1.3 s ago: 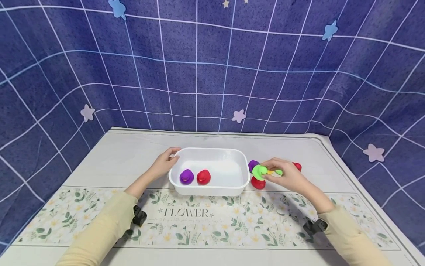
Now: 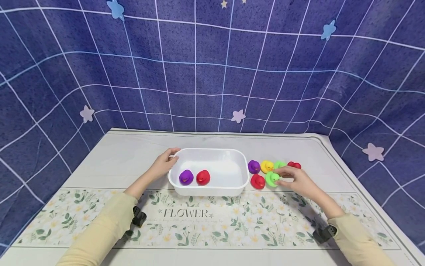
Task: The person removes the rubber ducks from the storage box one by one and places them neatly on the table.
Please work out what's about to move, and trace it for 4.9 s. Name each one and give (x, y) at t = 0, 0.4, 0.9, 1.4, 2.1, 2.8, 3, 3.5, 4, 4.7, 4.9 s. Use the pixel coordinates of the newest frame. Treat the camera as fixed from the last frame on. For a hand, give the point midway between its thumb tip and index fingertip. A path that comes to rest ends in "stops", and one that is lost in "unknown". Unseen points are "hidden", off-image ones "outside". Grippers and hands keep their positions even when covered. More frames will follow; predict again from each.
right hand: (269, 178) (269, 179) (269, 180) (268, 176) (251, 170) (230, 170) (224, 170) (212, 169) (201, 169) (194, 173) (194, 174)

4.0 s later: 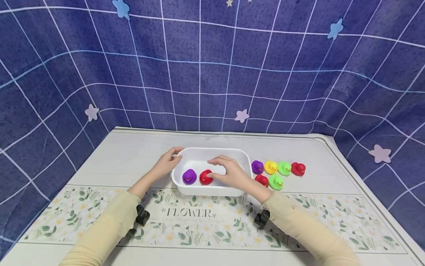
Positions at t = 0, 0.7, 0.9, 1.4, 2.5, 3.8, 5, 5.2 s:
red rubber duck: (206, 177) (206, 177) (206, 177) (206, 178) (205, 178) (213, 173) (233, 169) (238, 167)
right hand: (204, 169) (197, 172) (198, 174) (198, 174) (199, 178) (208, 170) (229, 167) (234, 167)

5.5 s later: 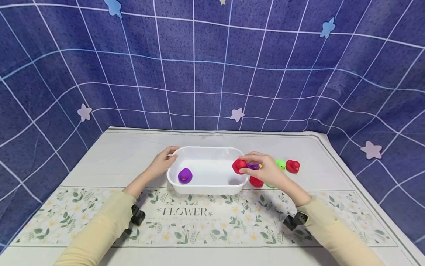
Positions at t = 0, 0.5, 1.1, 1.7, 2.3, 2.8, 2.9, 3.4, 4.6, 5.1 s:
red rubber duck: (240, 166) (249, 166) (260, 170) (270, 172) (277, 172) (284, 172) (285, 173) (288, 177) (286, 180) (285, 180)
right hand: (235, 165) (245, 166) (256, 168) (265, 170) (274, 170) (281, 172) (282, 172) (284, 175) (282, 178) (277, 169)

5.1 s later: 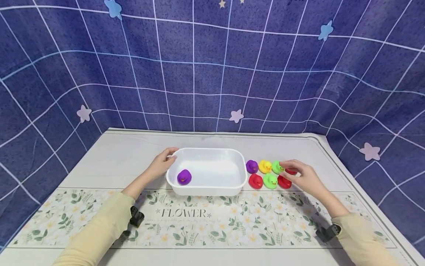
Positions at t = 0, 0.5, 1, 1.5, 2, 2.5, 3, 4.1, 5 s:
right hand: (276, 170) (261, 168) (244, 168) (233, 166) (220, 166) (209, 166) (195, 168) (178, 175) (178, 178)

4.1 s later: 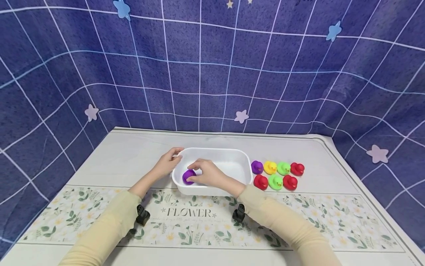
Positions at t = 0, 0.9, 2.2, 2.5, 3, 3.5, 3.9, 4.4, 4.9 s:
purple rubber duck: (189, 177) (189, 177) (201, 172) (206, 173) (216, 172) (227, 171) (236, 170) (248, 170) (257, 169)
right hand: (183, 174) (184, 178) (194, 169) (199, 171) (210, 170) (222, 169) (232, 168) (243, 168) (255, 169)

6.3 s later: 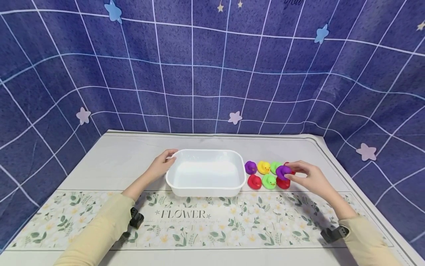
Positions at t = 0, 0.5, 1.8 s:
purple rubber duck: (284, 172) (293, 173) hidden
right hand: (280, 171) (291, 172) unknown

